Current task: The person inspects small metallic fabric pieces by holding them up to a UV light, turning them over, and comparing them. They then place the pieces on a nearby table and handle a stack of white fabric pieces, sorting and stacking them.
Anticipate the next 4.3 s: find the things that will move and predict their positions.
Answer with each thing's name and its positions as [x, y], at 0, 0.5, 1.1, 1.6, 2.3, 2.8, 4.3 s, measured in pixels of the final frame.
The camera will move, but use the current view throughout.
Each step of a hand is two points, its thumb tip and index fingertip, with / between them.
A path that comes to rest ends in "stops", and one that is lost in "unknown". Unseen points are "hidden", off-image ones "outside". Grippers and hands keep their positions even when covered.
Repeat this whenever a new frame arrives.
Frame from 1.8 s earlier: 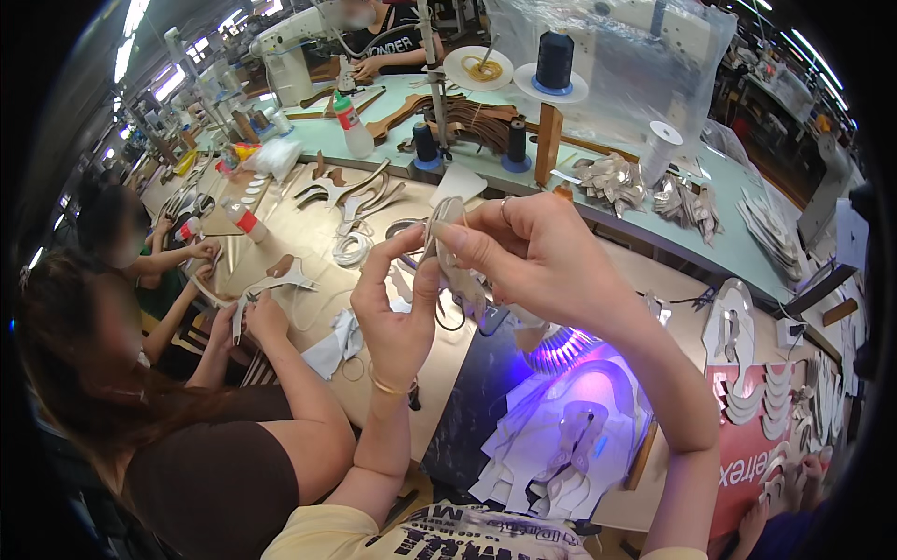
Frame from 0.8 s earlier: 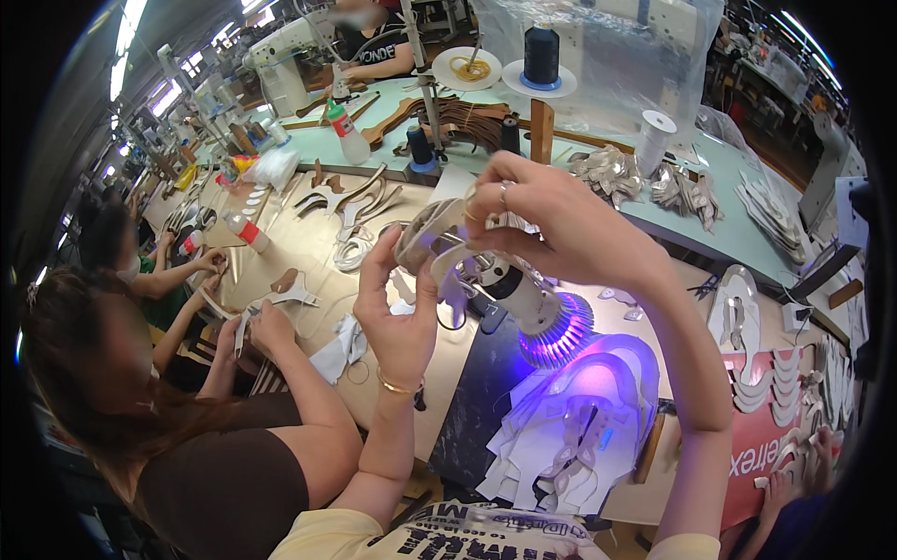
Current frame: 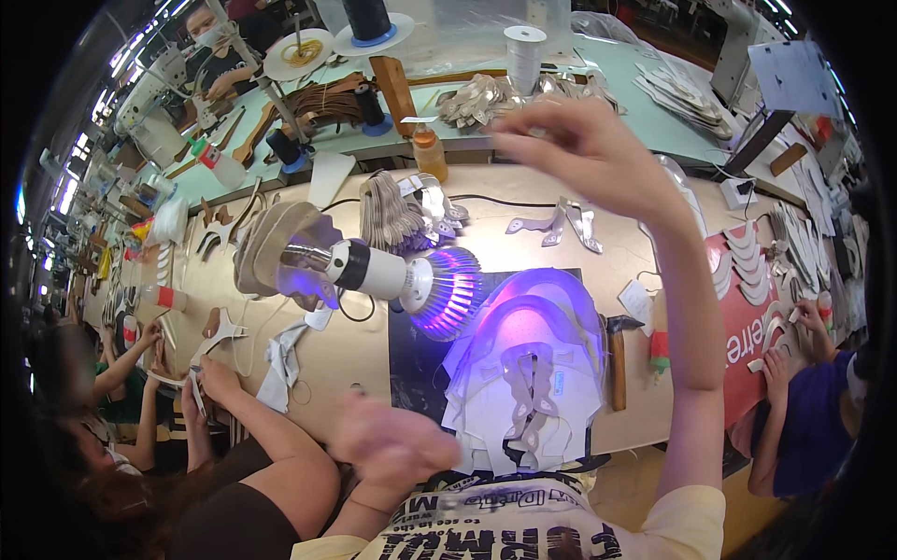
small set of metallic U-shaped fabric pieces: [563, 221] [563, 221] [560, 222] [557, 222] [632, 211] [620, 265] [604, 319]
left hand: [429, 427]/[397, 444] [496, 338]/[456, 286] [493, 344]/[472, 306] [489, 349]/[470, 307] [530, 396]/[510, 354] [594, 317]/[581, 259] [591, 306]/[601, 285]
right hand: [519, 155]/[508, 144] [613, 229]/[630, 213] [573, 220]/[584, 207] [567, 224]/[581, 206] [633, 222]/[611, 183] [632, 276]/[602, 220] [604, 268]/[582, 252]

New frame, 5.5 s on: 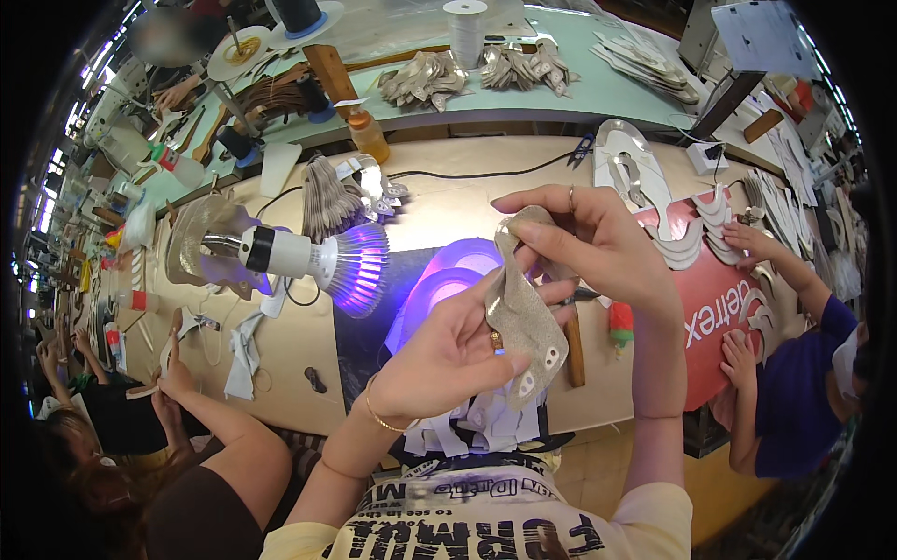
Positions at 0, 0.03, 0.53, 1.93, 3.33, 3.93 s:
small set of metallic U-shaped fabric pieces: [521, 301] [522, 301] [523, 293] [512, 295] [504, 302] [483, 274]
left hand: [525, 357]/[529, 251] [525, 360]/[530, 250] [520, 360]/[527, 239] [510, 364]/[522, 241] [518, 341]/[510, 241] [500, 307]/[469, 219]
right hand: [526, 226]/[503, 210] [526, 226]/[502, 209] [522, 218]/[499, 205] [517, 222]/[494, 204] [521, 219]/[505, 187] [544, 320]/[557, 307]

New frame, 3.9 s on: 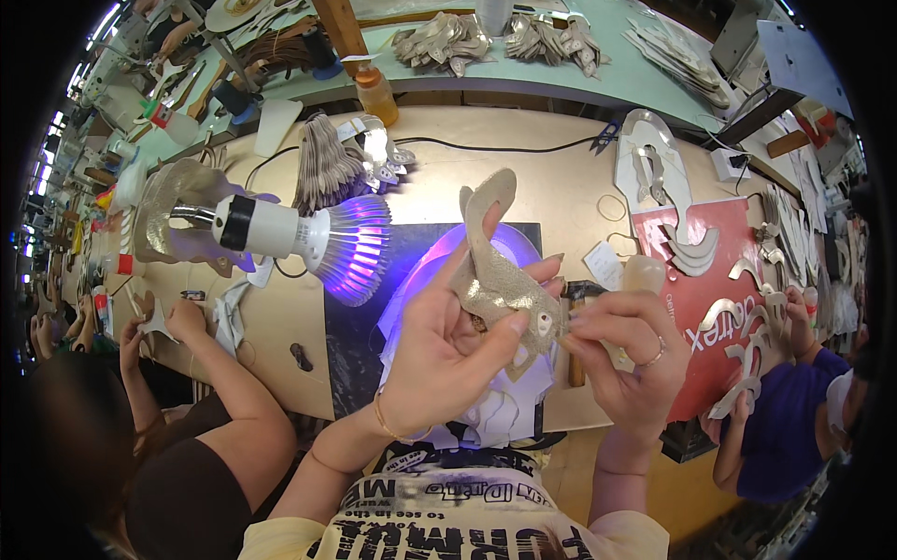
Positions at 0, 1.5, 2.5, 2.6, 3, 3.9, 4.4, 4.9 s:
small set of metallic U-shaped fabric pieces: [500, 277] [463, 243] [459, 332] [463, 334] [455, 322] stops
left hand: [518, 319]/[490, 210] [481, 272]/[448, 199] [459, 377]/[501, 326] [445, 376]/[485, 333] [429, 355]/[458, 315] [456, 379]/[461, 305] [455, 379]/[456, 298] [456, 380]/[455, 294]
right hand: [563, 335]/[581, 325] [526, 264]/[530, 269] [517, 316]/[480, 272] [512, 318]/[477, 285] [487, 292]/[462, 269] [491, 285]/[478, 254] [487, 284]/[472, 245] [488, 284]/[472, 248]

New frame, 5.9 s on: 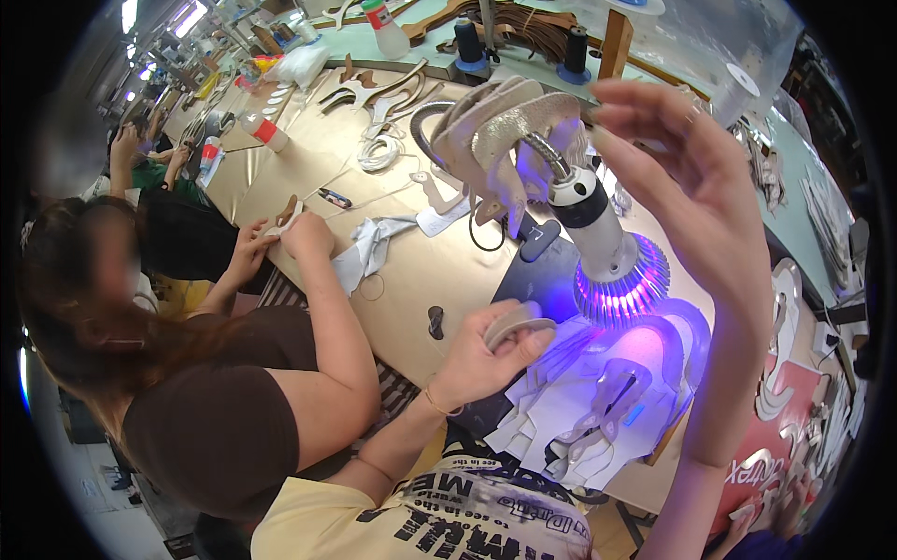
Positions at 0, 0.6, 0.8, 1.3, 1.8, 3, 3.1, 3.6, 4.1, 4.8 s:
small set of metallic U-shaped fabric pieces: [513, 329] [481, 304] [481, 278] [478, 329] [474, 338] [473, 320] [476, 319] [482, 313] [485, 321] [439, 260]
thick bunch of metallic fabric pieces: [484, 133] [484, 133] [484, 133] [484, 133] [484, 133] [484, 133] [484, 133] [484, 133] [484, 133] [500, 143]
single metallic U-shaped fabric piece: [512, 137] [509, 138] [504, 138] [503, 153] [505, 158] [534, 140] [534, 132] [531, 132] [531, 176] [538, 146]
left hand: [547, 334]/[548, 327] [521, 273]/[486, 242] [518, 243]/[519, 235] [516, 298]/[525, 290] [518, 309]/[522, 295] [479, 292]/[493, 293] [476, 290]/[488, 297] [470, 286]/[483, 295] [517, 288]/[516, 272] [481, 207]/[450, 176]
right hand: [608, 152]/[602, 108] [556, 132]/[561, 125] [557, 129]/[562, 130] [556, 108]/[560, 108] [554, 108]/[557, 109] [590, 107]/[602, 129] [585, 104]/[602, 125] [576, 98]/[599, 124] [597, 134]/[593, 148] [560, 118]/[526, 91]

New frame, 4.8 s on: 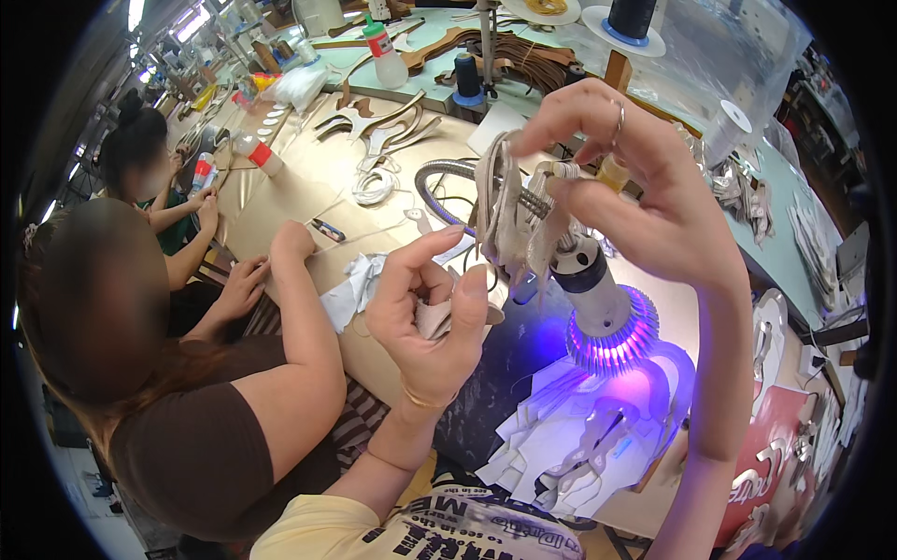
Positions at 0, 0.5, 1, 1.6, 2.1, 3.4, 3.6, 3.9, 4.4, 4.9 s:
small set of metallic U-shaped fabric pieces: [442, 316] [431, 297] [382, 260] [405, 294] [433, 340] [527, 428] [603, 461] [641, 463] [634, 430] [623, 428]
thick bunch of metallic fabric pieces: [507, 207] [519, 237] [565, 242] stops
second set of metallic U-shaped fabric pieces: [488, 189] [488, 189] [448, 169] [496, 140] [565, 246] [654, 377] [697, 406] [704, 405] [691, 376] [691, 374]
left hand: [484, 265]/[455, 234] [494, 252]/[453, 206] [434, 191]/[440, 220] [432, 192]/[472, 202] [449, 254]/[485, 276] [573, 419]/[591, 396] [639, 449]/[647, 410] [673, 465]/[670, 411] [664, 438]/[663, 413] [657, 439]/[662, 378]
right hand: [568, 186]/[537, 158] [587, 208]/[565, 197] [533, 174]/[531, 88] [533, 74]/[540, 136] [619, 223]/[584, 263] [693, 362]/[663, 383] [732, 388]/[704, 406] [733, 388]/[708, 404] [718, 360]/[694, 373] [722, 353]/[698, 368]

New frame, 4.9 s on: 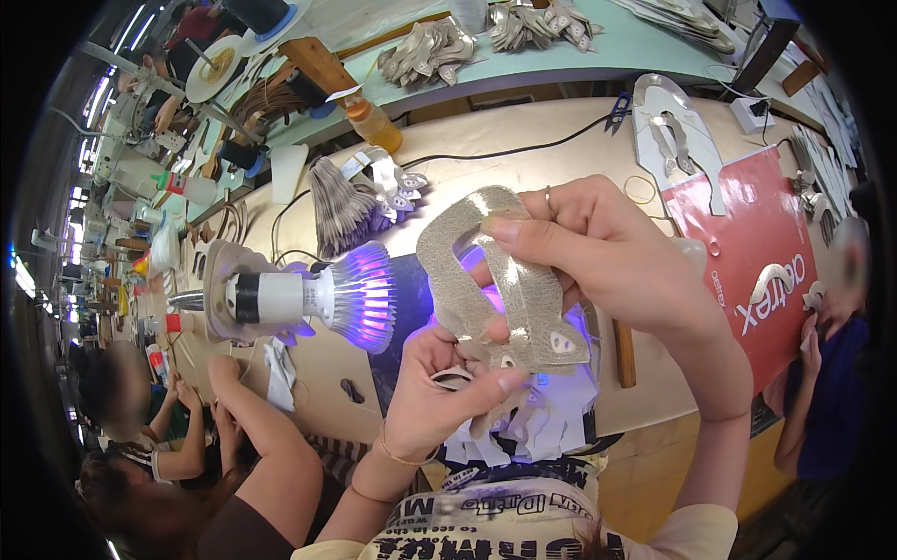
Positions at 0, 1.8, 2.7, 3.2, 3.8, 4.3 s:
small set of metallic U-shaped fabric pieces: [460, 381] [428, 410] [431, 408] [423, 400] [416, 393] [389, 421]
second set of metallic U-shaped fabric pieces: [498, 276] [492, 293] [490, 285] [546, 237] [633, 322] [658, 487]
left hand: [515, 371]/[494, 292] [464, 369]/[492, 394] [473, 370]/[510, 378] [509, 366]/[466, 299] [435, 391]/[429, 381] [399, 415]/[398, 392]
right hand: [495, 232]/[495, 265] [510, 227]/[495, 266] [506, 212]/[493, 247] [556, 242]/[554, 211] [660, 327]/[653, 307] [684, 503]/[688, 489]

